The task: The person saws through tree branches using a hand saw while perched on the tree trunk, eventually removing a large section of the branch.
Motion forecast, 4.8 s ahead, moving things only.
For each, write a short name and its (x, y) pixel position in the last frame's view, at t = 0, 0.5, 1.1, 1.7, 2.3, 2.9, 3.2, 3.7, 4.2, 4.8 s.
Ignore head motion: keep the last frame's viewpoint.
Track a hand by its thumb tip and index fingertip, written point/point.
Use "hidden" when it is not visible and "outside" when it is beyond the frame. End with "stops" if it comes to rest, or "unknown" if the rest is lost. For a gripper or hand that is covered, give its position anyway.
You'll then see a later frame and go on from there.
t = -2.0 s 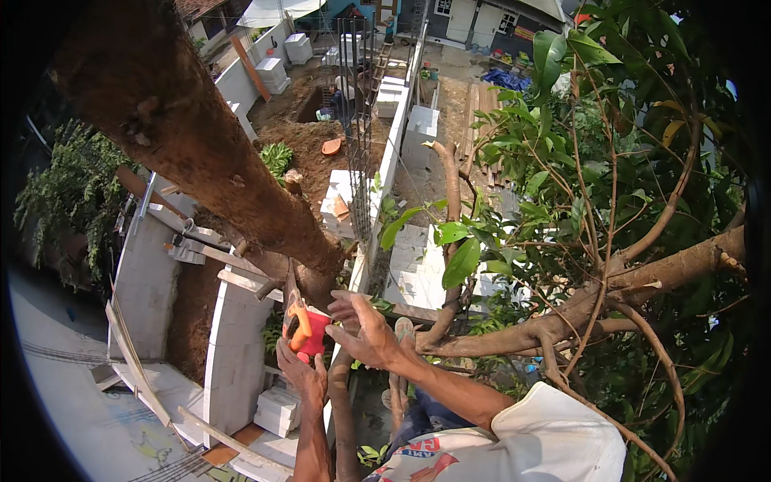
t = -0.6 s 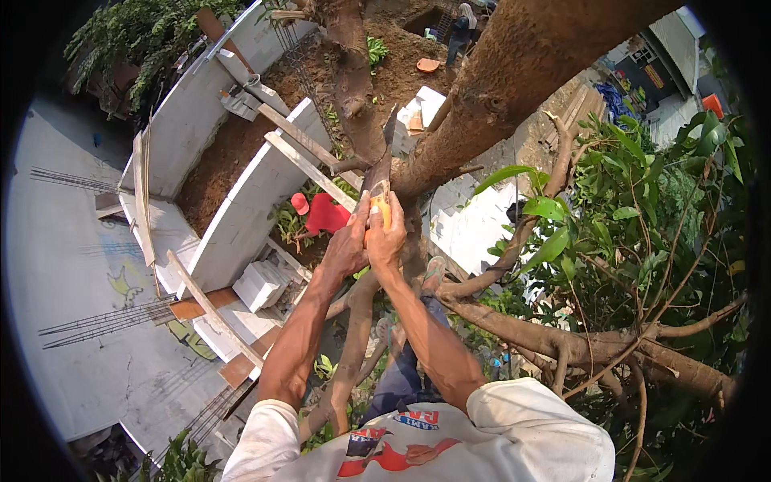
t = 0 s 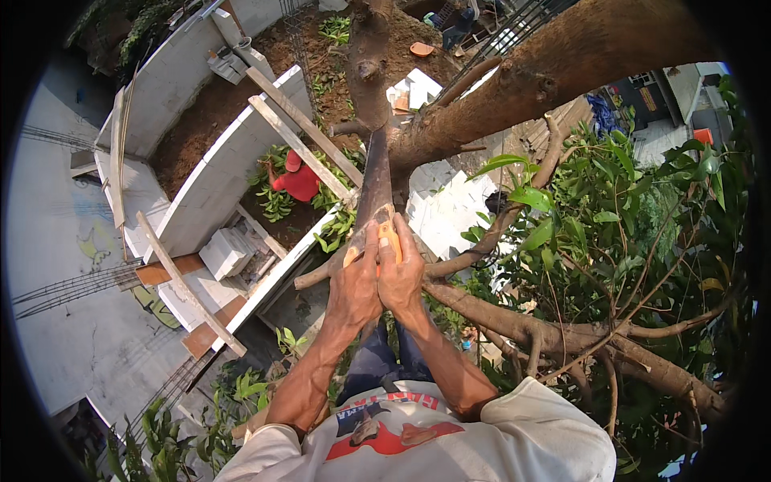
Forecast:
hand saw with orange handle: (376, 202) (375, 206) (393, 128) (391, 144) (378, 199) (384, 121) (379, 198) (377, 163) (376, 139) (381, 148)
left hand: (387, 260)/(370, 211) (396, 257)/(380, 210) (400, 173)/(387, 134) (397, 198)/(385, 160) (389, 248)/(375, 203) (385, 166)/(375, 129) (390, 251)/(377, 205) (392, 217)/(376, 179) (379, 183)/(370, 145) (387, 194)/(379, 154)
right hand: (385, 228)/(398, 207) (395, 226)/(400, 200) (395, 134)/(396, 124) (399, 162)/(401, 145) (391, 234)/(398, 202) (384, 127)/(380, 124) (391, 224)/(396, 193) (387, 187)/(392, 159) (382, 148)/(391, 129) (391, 159)/(398, 142)

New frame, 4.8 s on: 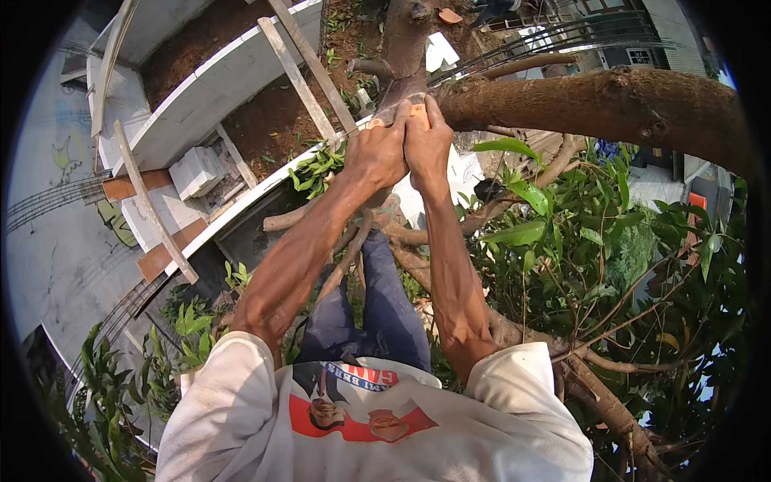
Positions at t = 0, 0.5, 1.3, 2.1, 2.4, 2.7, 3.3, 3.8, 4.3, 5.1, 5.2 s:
hand saw with orange handle: (405, 99) (391, 124) (414, 77) (389, 124) (377, 168) (402, 84) (379, 162) (371, 165) (373, 159) (376, 131) (360, 160)
left hand: (396, 151)/(400, 104) (388, 186)/(389, 138) (404, 118)/(404, 90) (381, 184)/(380, 135) (373, 233)/(375, 179) (396, 147)/(396, 115) (371, 233)/(371, 188) (365, 227)/(362, 181) (362, 237)/(366, 201) (363, 199)/(367, 148) (351, 230)/(347, 182)
right hand: (414, 116)/(424, 98) (404, 151)/(420, 126) (416, 86)/(420, 71) (392, 147)/(408, 121) (386, 204)/(403, 167) (405, 93)/(414, 79) (381, 206)/(401, 172) (370, 221)/(393, 184) (369, 206)/(390, 173) (376, 168)/(399, 138) (351, 220)/(375, 186)

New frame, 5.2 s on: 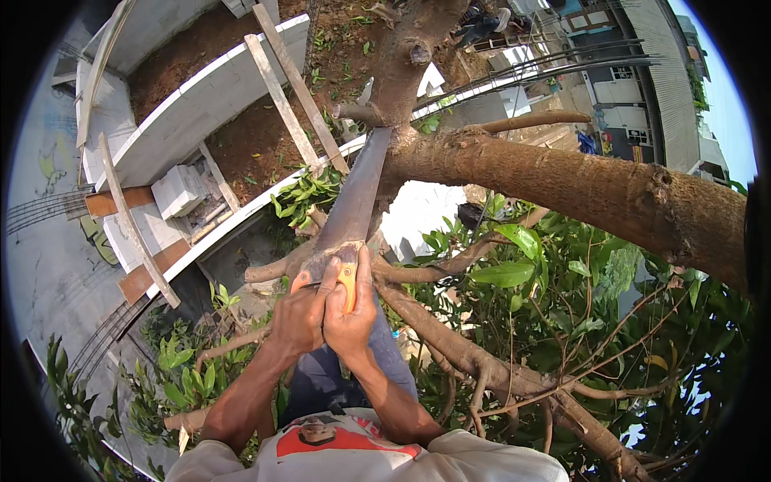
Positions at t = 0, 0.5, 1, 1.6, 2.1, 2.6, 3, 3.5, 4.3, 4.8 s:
hand saw with orange handle: (349, 219) (344, 222) (351, 211) (397, 126) (386, 135) (379, 161) (391, 137) (392, 162) (389, 203) (399, 219)
left hand: (339, 292)/(335, 245) (335, 290)/(332, 246) (340, 282)/(338, 240) (381, 169)/(388, 134) (370, 178)/(381, 145) (363, 221)/(377, 173) (379, 184)/(378, 162) (378, 228)/(378, 182) (396, 290)/(397, 239) (400, 300)/(391, 243)
right hand: (340, 286)/(365, 249) (336, 278)/(364, 244) (344, 261)/(369, 227) (397, 129)/(403, 110) (392, 153)/(412, 132) (377, 191)/(401, 164) (396, 143)/(416, 124) (398, 198)/(415, 170) (407, 271)/(396, 239) (410, 267)/(424, 239)

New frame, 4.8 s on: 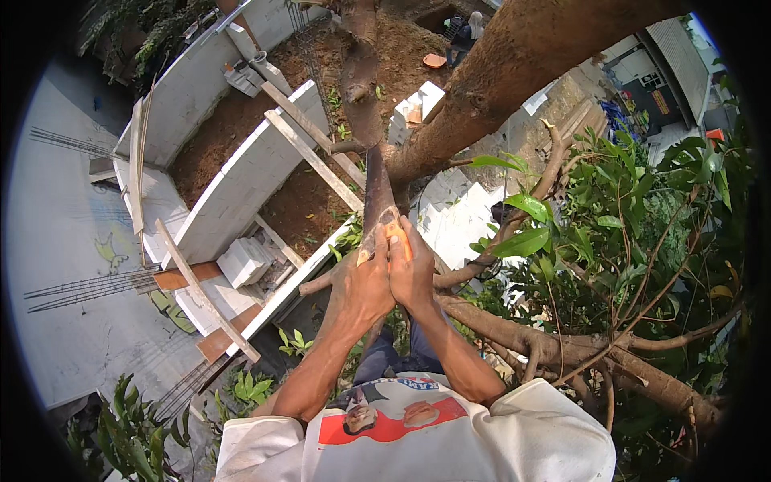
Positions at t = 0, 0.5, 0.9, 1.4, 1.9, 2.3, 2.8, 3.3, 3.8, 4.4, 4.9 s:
hand saw with orange handle: (379, 207) (386, 200) (381, 199) (372, 205) (373, 198) (371, 211) (374, 198) (371, 179) (375, 157) (373, 172) (372, 185)
left hand: (398, 268)/(377, 225) (402, 261)/(382, 222) (397, 267)/(379, 218) (385, 283)/(368, 233) (384, 256)/(369, 215) (387, 274)/(368, 232) (385, 253)/(372, 214) (384, 225)/(372, 187) (383, 195)/(373, 161) (380, 219)/(368, 180) (374, 202)/(361, 172)
right hand: (397, 240)/(406, 218) (398, 229)/(403, 205) (396, 238)/(401, 212) (382, 251)/(390, 223) (379, 220)/(387, 192) (383, 247)/(388, 217) (383, 229)/(391, 204) (384, 201)/(389, 179) (381, 162)/(387, 146) (379, 196)/(390, 172) (572, 118)/(545, 91)

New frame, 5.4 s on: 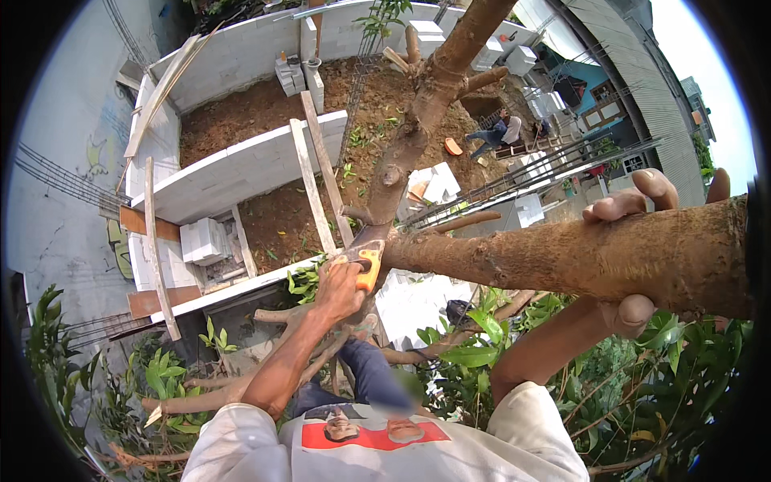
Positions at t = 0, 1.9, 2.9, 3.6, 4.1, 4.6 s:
hand saw with orange handle: (366, 248) (366, 245) (374, 238) (335, 281) (377, 237) (371, 238)
left hand: (360, 291)/(359, 270) (367, 283)/(364, 275) (370, 272)/(368, 266) (329, 319)/(337, 306) (384, 267)/(381, 259) (359, 272)/(362, 238)
right hand: (658, 326)/(688, 167) outside unknown

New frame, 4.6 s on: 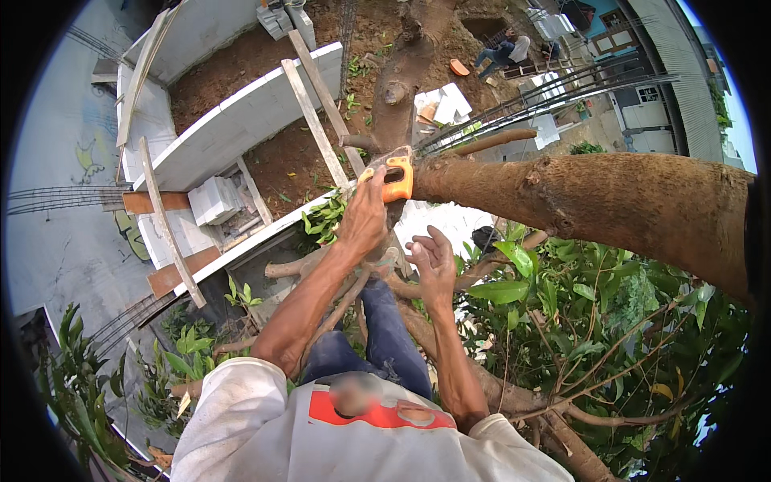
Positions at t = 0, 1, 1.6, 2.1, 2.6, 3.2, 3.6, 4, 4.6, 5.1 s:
hand saw with orange handle: (390, 166) (401, 155) (390, 243) (389, 169) (384, 178) (359, 234) (357, 228) (369, 201) (352, 222) (358, 206)
left hand: (379, 206)/(380, 167) (393, 185)/(397, 155) (392, 322)/(396, 271) (386, 219)/(390, 184) (383, 234)/(387, 198) (359, 285)/(366, 243) (353, 279)/(361, 239) (356, 261)/(364, 219) (343, 272)/(348, 235) (350, 254)/(356, 216)
right hand: (419, 244)/(433, 228) (404, 161)/(407, 145) (409, 293)/(419, 266) (394, 194)/(401, 176) (392, 208)/(401, 190) (366, 278)/(384, 247) (360, 271)/(381, 241) (364, 240)/(387, 211) (348, 259)/(373, 229) (354, 237)/(378, 210)

